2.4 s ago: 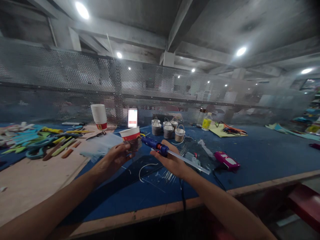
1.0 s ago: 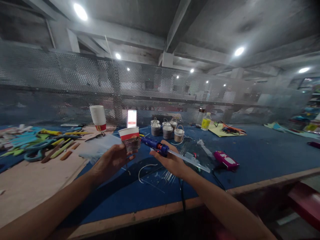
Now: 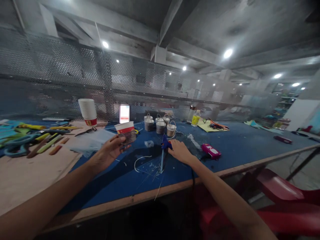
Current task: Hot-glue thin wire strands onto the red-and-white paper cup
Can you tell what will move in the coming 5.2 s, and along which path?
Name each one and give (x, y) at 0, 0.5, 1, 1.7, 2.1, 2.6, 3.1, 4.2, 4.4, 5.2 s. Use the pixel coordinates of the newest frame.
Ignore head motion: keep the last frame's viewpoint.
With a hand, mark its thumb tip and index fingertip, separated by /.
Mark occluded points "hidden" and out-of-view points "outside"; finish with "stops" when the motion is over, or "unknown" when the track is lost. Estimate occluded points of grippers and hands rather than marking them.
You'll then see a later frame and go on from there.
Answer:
red-and-white paper cup with wrapped base: (126, 133) (128, 134) (126, 133) (130, 135) (131, 136) (132, 138) stops
blue hot glue gun: (165, 144) (175, 148) stops
left hand: (126, 137)/(130, 133) (130, 141)/(127, 135) (130, 140)/(127, 134) (132, 142)/(132, 134) (132, 143)/(134, 135) (131, 145)/(135, 136) (131, 145)/(136, 138) (132, 144)/(137, 140) unknown
right hand: (169, 148)/(169, 142) (152, 144)/(152, 140) (138, 138)/(141, 141) (144, 134)/(144, 137) (145, 134)/(145, 138) (144, 135)/(145, 139) (142, 135)/(144, 140) (142, 136)/(145, 140) (143, 136)/(146, 140) (141, 138)/(143, 143)

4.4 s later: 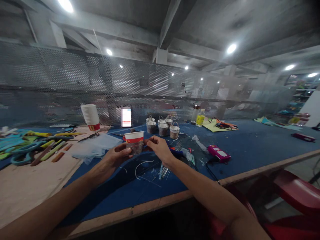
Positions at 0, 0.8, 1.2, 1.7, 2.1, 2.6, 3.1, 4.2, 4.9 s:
right hand: (143, 140)/(146, 144) (141, 142)/(143, 148) (141, 142)/(144, 147) (141, 144)/(142, 147) (141, 144)/(143, 148) (142, 143)/(145, 147) (144, 141)/(145, 145) (142, 145)/(141, 144) (138, 147)/(140, 149)

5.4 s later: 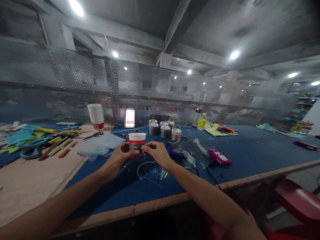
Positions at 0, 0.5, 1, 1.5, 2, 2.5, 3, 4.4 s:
red-and-white paper cup with wrapped base: (137, 142) (135, 142) (133, 140) (132, 140) (132, 140) (131, 138) (132, 139) hidden
blue hot glue gun: (178, 155) (178, 155) (178, 155) (170, 152) (171, 146) (158, 136) (159, 139) (156, 146)
left hand: (140, 152)/(136, 145) (139, 150)/(134, 144) (137, 148)/(134, 143) (136, 149)/(133, 144) (135, 148)/(133, 143) (133, 146)/(134, 142) (132, 145)/(135, 141) unknown
right hand: (141, 147)/(142, 149) (140, 149)/(138, 148) (141, 150)/(138, 146) (175, 156)/(175, 150) (174, 150)/(173, 144) (151, 144)/(152, 145) (152, 146)/(152, 147) (151, 152)/(159, 153)

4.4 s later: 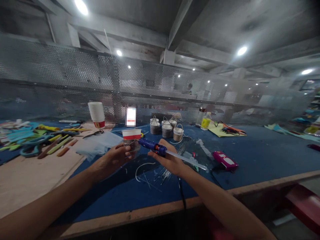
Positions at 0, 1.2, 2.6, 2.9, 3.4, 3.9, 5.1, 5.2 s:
blue hot glue gun: (155, 147) (156, 147) (158, 146) (159, 145) (164, 141) (168, 151) (178, 157) (178, 157)
right hand: (150, 153)/(158, 155) (151, 153)/(161, 153) (152, 151)/(161, 152) (153, 151)/(161, 151) (159, 146)/(163, 144) (174, 156)/(172, 149) (142, 143)/(143, 146) (143, 142)/(144, 145)

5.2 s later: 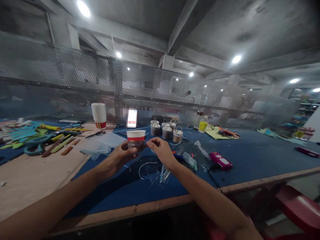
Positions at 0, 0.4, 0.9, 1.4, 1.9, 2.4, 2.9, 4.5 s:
left hand: (138, 148)/(140, 141) (138, 149)/(141, 143) (138, 150)/(143, 144) (138, 151)/(143, 144) (138, 151)/(144, 145) (138, 150)/(144, 144) (139, 149)/(145, 143) (140, 150)/(146, 147)

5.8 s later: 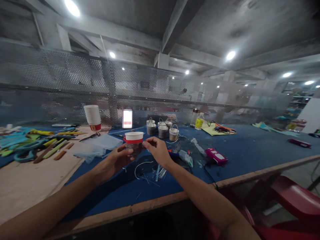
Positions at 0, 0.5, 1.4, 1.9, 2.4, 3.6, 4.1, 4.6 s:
blue hot glue gun: (174, 155) (174, 155) (164, 145) (159, 144) stops
right hand: (143, 142)/(144, 144) (156, 134)/(156, 135) (165, 148)/(165, 144) (157, 151)/(159, 153) (156, 155)/(160, 155) (156, 155)/(163, 152) stops

